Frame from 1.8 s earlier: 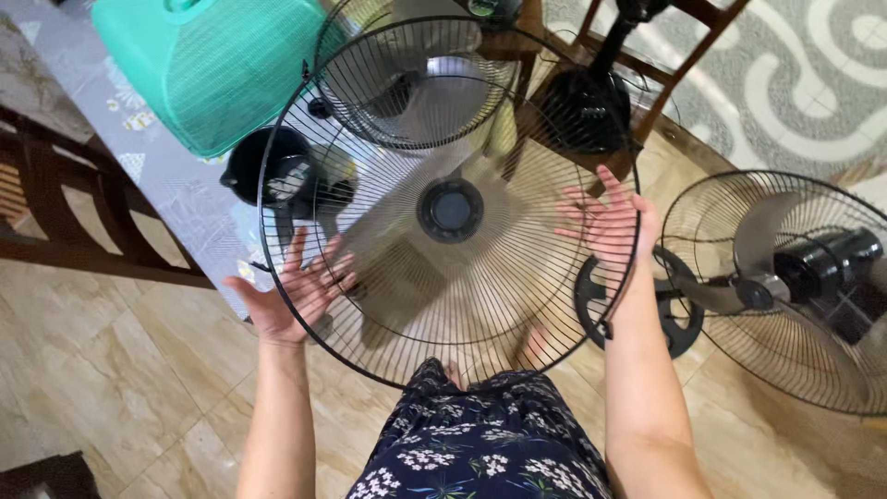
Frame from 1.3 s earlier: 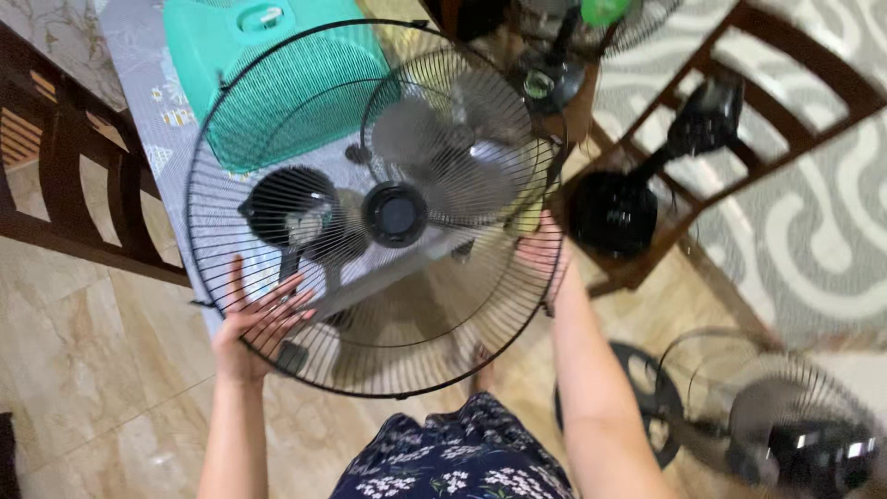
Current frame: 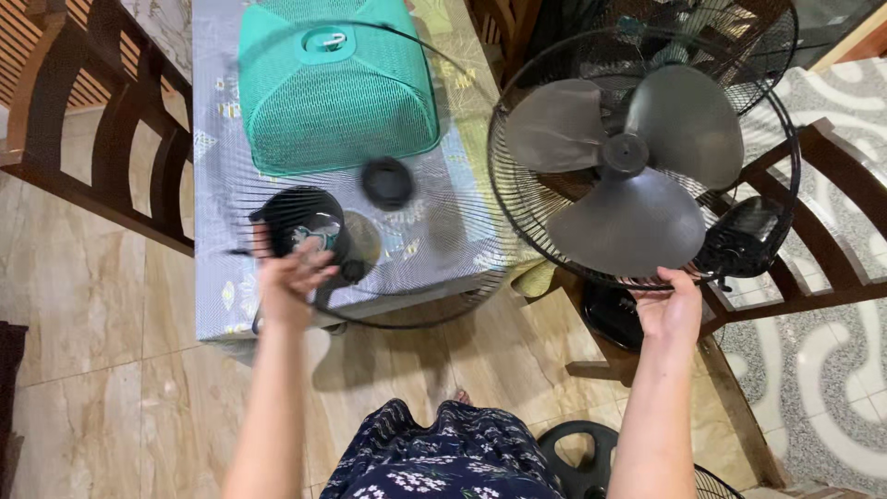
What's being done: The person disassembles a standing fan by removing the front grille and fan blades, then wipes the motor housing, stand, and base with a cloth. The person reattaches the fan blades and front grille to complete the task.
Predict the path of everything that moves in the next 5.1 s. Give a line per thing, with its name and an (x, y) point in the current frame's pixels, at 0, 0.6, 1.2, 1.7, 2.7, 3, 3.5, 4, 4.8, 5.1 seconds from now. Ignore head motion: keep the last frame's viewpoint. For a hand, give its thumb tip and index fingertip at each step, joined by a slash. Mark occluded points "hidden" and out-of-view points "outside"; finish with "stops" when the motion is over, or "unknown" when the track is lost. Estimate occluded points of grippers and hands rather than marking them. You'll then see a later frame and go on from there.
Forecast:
large black wire front grille: (371, 180) (504, 219) (523, 224) (540, 218) (517, 195) stops
small wire grille with wide gray fan blades: (631, 155) (518, 201) (525, 194) (525, 184) stops
black plastic dipper with cloth: (301, 226) (301, 226) (301, 226) (301, 226) (301, 226) (301, 226) (334, 212) (322, 200) (218, 160) (218, 160)
small black blade cap: (426, 158) (426, 158) (426, 158) (426, 158) (426, 158) (426, 158) (426, 158) (407, 151) outside outside
black plastic ring nut: (353, 270) (353, 270) (353, 270) (353, 270) (353, 270) (353, 270) (406, 244) (334, 201) (177, 106) (252, 139)
left hand: (291, 265)/(275, 237) (415, 269)/(429, 267) (434, 280)/(432, 281) (442, 269)/(441, 266) (433, 236)/(441, 221) (339, 253)/(313, 221) (320, 282)/(301, 253) (314, 278)/(298, 235) (233, 148)/(218, 117) (240, 152)/(228, 135)
right hand: (664, 268)/(663, 252) (562, 293)/(562, 286) (553, 287)/(547, 284) (616, 308)/(609, 299) (563, 294)/(565, 281) (413, 275)/(411, 261) (412, 265)/(422, 244) (448, 200)/(456, 194) (257, 132)/(245, 138) (279, 170)/(295, 152)

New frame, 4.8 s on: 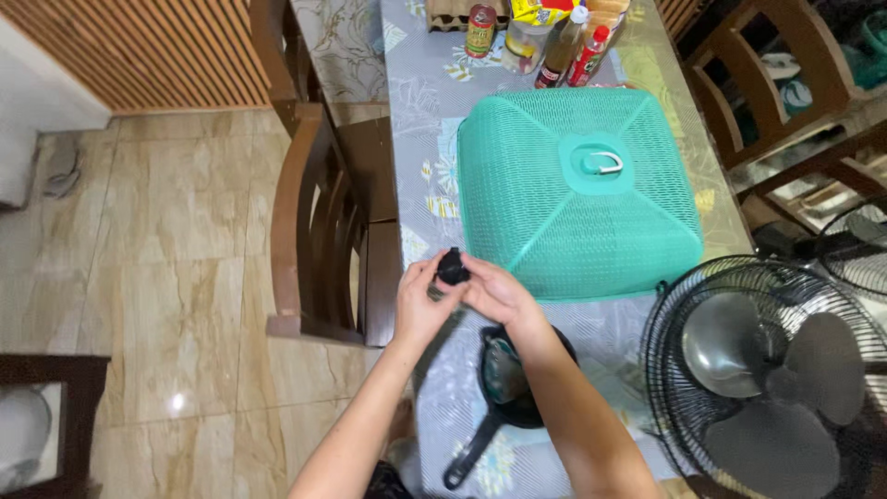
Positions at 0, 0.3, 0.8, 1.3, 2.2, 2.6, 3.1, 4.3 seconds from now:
small black blade cap: (452, 265) (422, 250) (439, 263) (457, 261) hidden hidden hidden hidden
left hand: (463, 287)/(445, 251) (439, 271)/(423, 249) (450, 293)/(442, 267) (454, 283)/(442, 243) outside outside outside outside
right hand: (466, 254)/(447, 256) (453, 272)/(462, 247) (464, 291)/(467, 245) (507, 298)/(511, 267) outside outside outside outside

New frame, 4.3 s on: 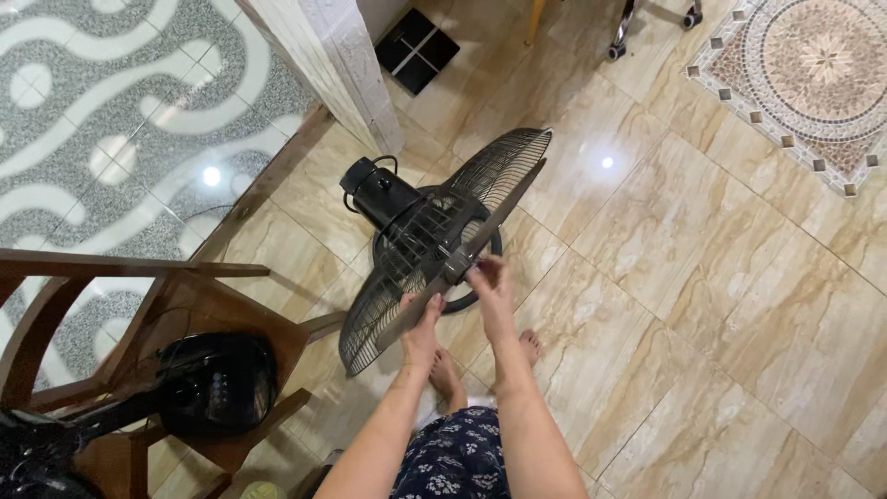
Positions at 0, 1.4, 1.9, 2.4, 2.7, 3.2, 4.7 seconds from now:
narrow gray three-blade propeller: (457, 265) (447, 262) (446, 259) (445, 260) (445, 264) (446, 264) (497, 302)
round black blade cap: (473, 273) (463, 271) (463, 270) (464, 276) (487, 283) hidden (397, 351)
left hand: (436, 298)/(428, 301) (422, 291)/(413, 291) (422, 290)/(412, 291) (422, 292)/(413, 293) (421, 298)/(413, 296) (424, 328)/(420, 321) (420, 345)/(414, 321)
right hand: (477, 266)/(485, 258) (472, 268)/(480, 262) (465, 271)/(478, 257) (481, 273)/(467, 279) (502, 282)/(488, 282) (435, 286)/(469, 248) (503, 344)/(501, 279)

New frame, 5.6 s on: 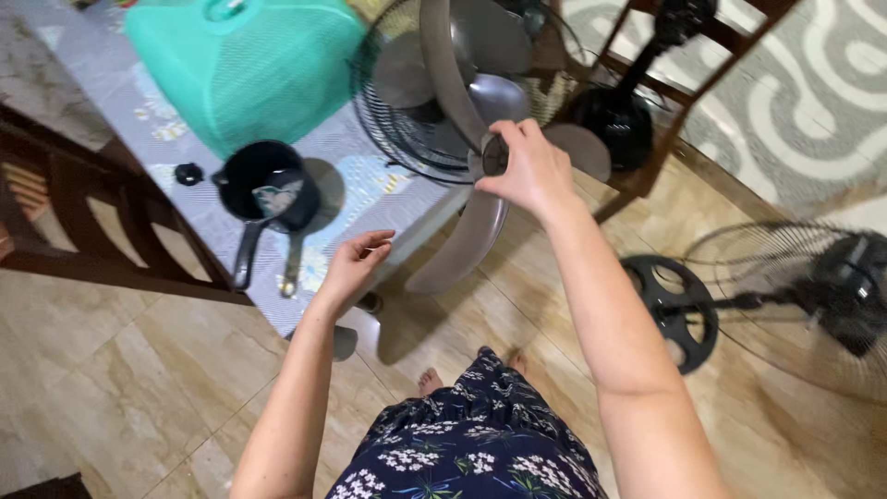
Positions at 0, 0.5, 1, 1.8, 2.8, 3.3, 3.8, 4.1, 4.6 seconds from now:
narrow gray three-blade propeller: (492, 152) (438, 79) (433, 91) (424, 81) (424, 81) (424, 81) (424, 81) (424, 81) hidden
round black blade cap: hidden hidden hidden (324, 134) (214, 234) (177, 188) hidden hidden hidden
left hand: (385, 250)/(390, 238) (369, 222)/(372, 212) (386, 196)/(388, 187) (340, 178)/(304, 159) (236, 243)/(202, 222) (278, 146)/(267, 122) (576, 294)/(592, 287) (668, 290)/(687, 275) (765, 232)/(781, 195)
right hand: (482, 188)/(494, 127) (444, 111)/(435, 69) (431, 118)/(422, 77) (326, 90)/(309, 119) (248, 148)/(240, 178) (370, 153)/(361, 157) (641, 310)/(630, 303) (727, 355)/(713, 346) (775, 307)/(762, 309)

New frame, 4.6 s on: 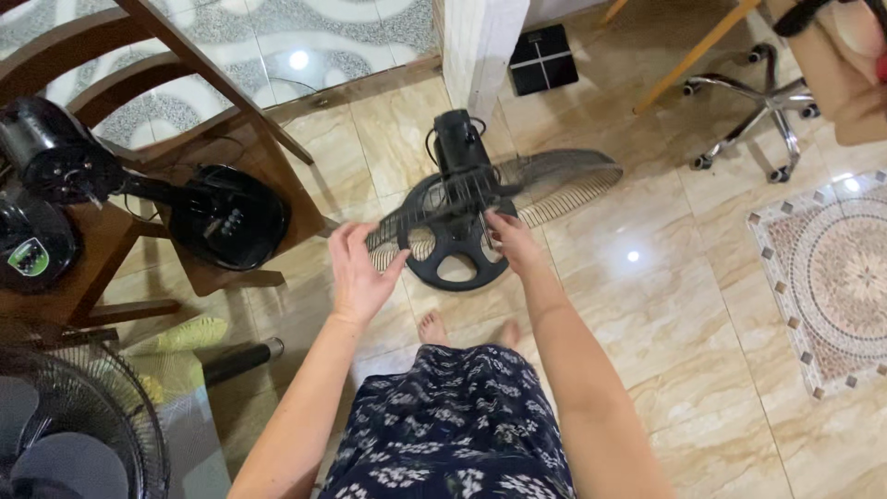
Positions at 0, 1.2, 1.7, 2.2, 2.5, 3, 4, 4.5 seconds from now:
black grille lock nut: (478, 212) (464, 212) (466, 210) (463, 202) (462, 208) (460, 208) (465, 212) (471, 207)
left hand: (402, 255)/(370, 224) (369, 225)/(381, 192) (363, 232)/(383, 191) (364, 221)/(384, 178) (362, 221)/(383, 179) (364, 212)/(379, 180) (361, 222)/(381, 183) (361, 224)/(381, 181)
right hand: (491, 214)/(488, 216) (461, 214)/(468, 208) (460, 212)/(464, 212) (450, 209)/(468, 192) (476, 202)/(456, 208) (470, 199)/(457, 205) (480, 206)/(467, 210) (509, 200)/(490, 206)

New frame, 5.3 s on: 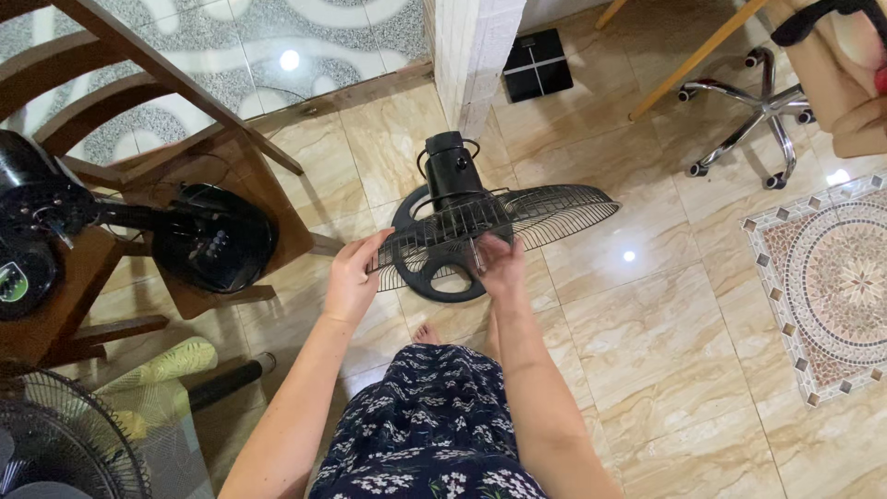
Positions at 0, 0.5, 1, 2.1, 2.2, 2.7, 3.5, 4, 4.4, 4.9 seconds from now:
black wire rear grille: (489, 229) (490, 234) (493, 229) (494, 227) (496, 227) (497, 227) (490, 228) (489, 230) (492, 248) (490, 290)
black grille lock nut: (474, 238) (470, 243) (474, 238) (473, 240) (474, 240) (479, 240) (474, 237) (474, 243) (488, 276) (507, 293)
left hand: (368, 272)/(389, 230) (372, 273)/(397, 237) (374, 274)/(393, 234) (373, 271)/(394, 233) (379, 260)/(394, 229) (372, 272)/(394, 233) (370, 276)/(387, 238) (367, 279)/(384, 239) (369, 291)/(385, 255) (367, 345)/(384, 306)
right hand: (520, 238)/(489, 236) (483, 238)/(467, 246) (472, 240)/(486, 235) (489, 232)/(476, 232) (500, 231)/(465, 244) (462, 241)/(487, 227) (478, 235)/(477, 241) (468, 241)/(477, 237) (469, 278)/(495, 263) (491, 305)/(517, 282)

